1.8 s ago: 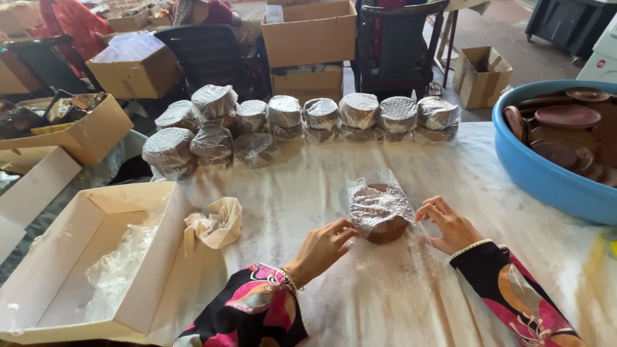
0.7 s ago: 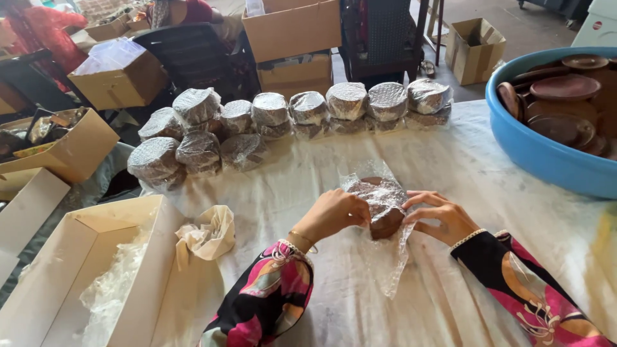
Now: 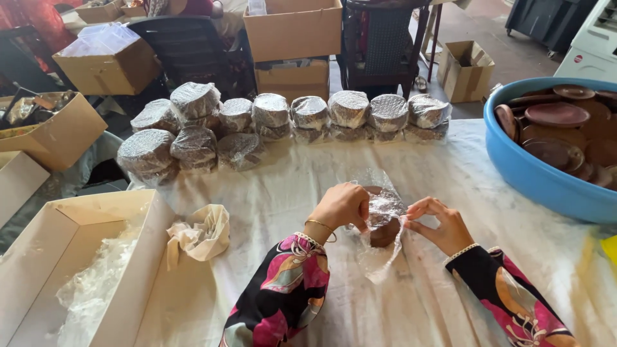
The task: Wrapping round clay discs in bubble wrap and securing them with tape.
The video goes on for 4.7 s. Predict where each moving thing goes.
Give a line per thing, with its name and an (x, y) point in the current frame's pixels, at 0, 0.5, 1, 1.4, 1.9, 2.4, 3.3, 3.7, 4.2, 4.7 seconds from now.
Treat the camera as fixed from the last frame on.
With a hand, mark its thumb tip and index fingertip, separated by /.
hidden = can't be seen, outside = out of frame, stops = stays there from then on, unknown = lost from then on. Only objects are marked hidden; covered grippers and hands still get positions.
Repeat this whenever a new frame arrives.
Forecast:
left hand: (362, 232)/(360, 218) (362, 229)/(365, 223) (382, 242)/(371, 227) (380, 216)/(370, 214) (405, 205)/(391, 192) (361, 237)/(349, 216) (377, 215)/(377, 198) (378, 216)/(379, 196) (378, 212)/(378, 196) (383, 214)/(394, 204)
right hand: (407, 226)/(411, 213) (406, 227)/(398, 218) (400, 236)/(399, 219) (392, 240)/(402, 221) (393, 229)/(408, 224) (394, 227)/(407, 225) (397, 221)/(409, 211) (396, 220)/(405, 216) (376, 234)/(389, 217) (393, 225)/(392, 214)

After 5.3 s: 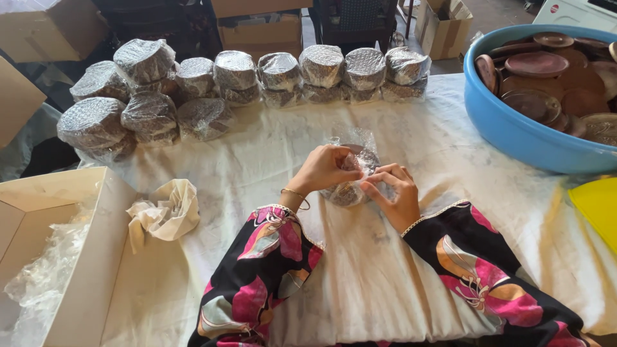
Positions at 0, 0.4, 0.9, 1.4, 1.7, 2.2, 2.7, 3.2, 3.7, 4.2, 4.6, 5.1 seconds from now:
left hand: (359, 174)/(346, 168) (360, 170)/(350, 168) (347, 141)/(338, 137) (352, 180)/(347, 162) (352, 177)/(348, 170) (350, 174)/(343, 152) (348, 176)/(345, 174) (355, 184)/(355, 171) stops
right hand: (368, 184)/(370, 179) (362, 181)/(382, 166) (360, 181)/(363, 174) (362, 181)/(362, 171) (362, 180)/(364, 170) (360, 181)/(362, 171) (362, 184)/(361, 172) (372, 177)/(367, 164) (365, 177)/(361, 171) (365, 178)/(367, 172) (370, 185)/(360, 169) (559, 186)/(546, 173)

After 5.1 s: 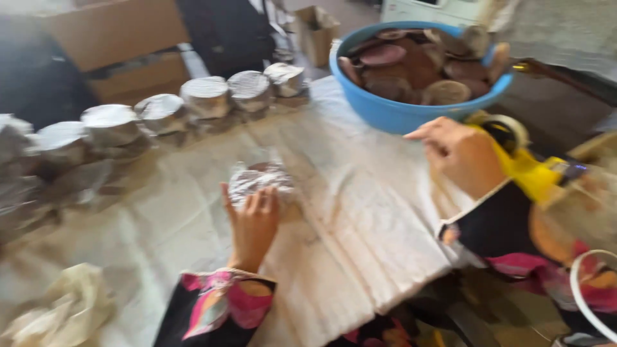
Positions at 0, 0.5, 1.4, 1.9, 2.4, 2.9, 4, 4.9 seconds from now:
strip of clear tape: hidden hidden (540, 154) (551, 172) (543, 174) (542, 176) (550, 187) (247, 186)
left hand: (272, 200)/(271, 187) (272, 198)/(270, 190) (272, 197)/(272, 188) (271, 197)/(269, 188) (271, 197)/(268, 191) (270, 197)/(267, 191) (270, 196)/(268, 190) (274, 205)/(223, 180)
right hand: (426, 144)/(414, 137) (537, 150)/(540, 150) (547, 150)/(550, 131) (558, 177)/(573, 165) (550, 180)/(573, 175) (548, 178)/(572, 176) (554, 193)/(576, 182) (258, 192)/(252, 177)

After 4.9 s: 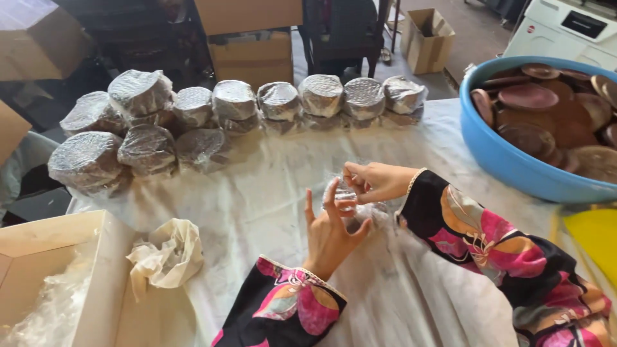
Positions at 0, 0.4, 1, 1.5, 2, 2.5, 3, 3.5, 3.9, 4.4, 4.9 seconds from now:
left hand: (369, 220)/(331, 181) (370, 220)/(329, 182) (368, 220)/(338, 190) (364, 218)/(355, 209) stops
right hand: (355, 202)/(353, 184) (356, 202)/(353, 186) (358, 212)/(355, 189) (358, 207)/(358, 188) (377, 220)/(376, 198) (376, 229)/(362, 201) (377, 229)/(362, 198) (377, 233)/(363, 195) (374, 230)/(364, 199) (374, 239)/(367, 198) (360, 239)/(368, 206)

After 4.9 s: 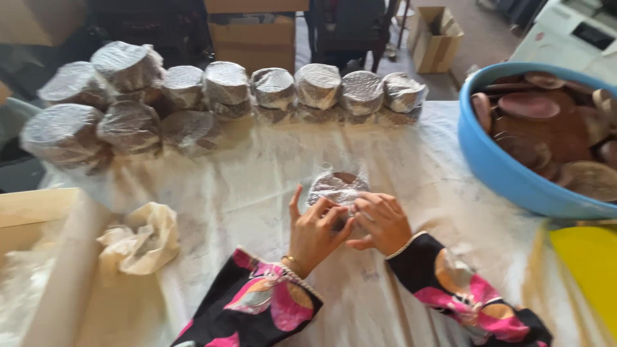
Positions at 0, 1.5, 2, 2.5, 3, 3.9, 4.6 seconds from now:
stack of brown clay discs in bubble wrap: (338, 196) (331, 200) (329, 202) (344, 202) (339, 212) (328, 203) (339, 190)
left hand: (353, 218)/(346, 210) (349, 224)/(342, 216) (345, 224)/(338, 216) (317, 184)/(307, 192) (352, 166)/(339, 176) (343, 233)/(352, 218) (309, 204)/(294, 187)
right hand: (345, 240)/(356, 207) (351, 254)/(351, 211) (361, 198)/(359, 199) (388, 179)/(384, 175) (349, 210)/(371, 175) (343, 167)/(334, 174) (378, 195)/(387, 177)

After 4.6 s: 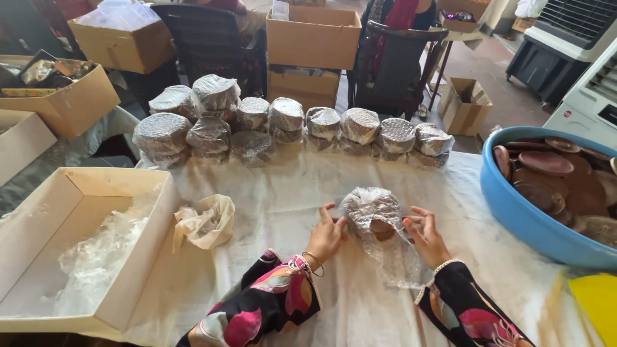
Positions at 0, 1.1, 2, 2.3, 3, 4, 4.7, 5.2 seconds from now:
left hand: (345, 220)/(333, 205) (392, 296)/(384, 283) (348, 214)/(356, 212) (361, 223)/(359, 218) (356, 245)/(346, 242) (365, 270)/(357, 246) (359, 230)/(362, 225) (362, 219)/(357, 215)
right hand: (407, 221)/(416, 208) (407, 237)/(405, 234) (399, 248)/(399, 242) (398, 249)/(394, 241) (389, 252)/(388, 245) (395, 240)/(395, 234) (392, 244)/(394, 239) (387, 241)/(395, 232)

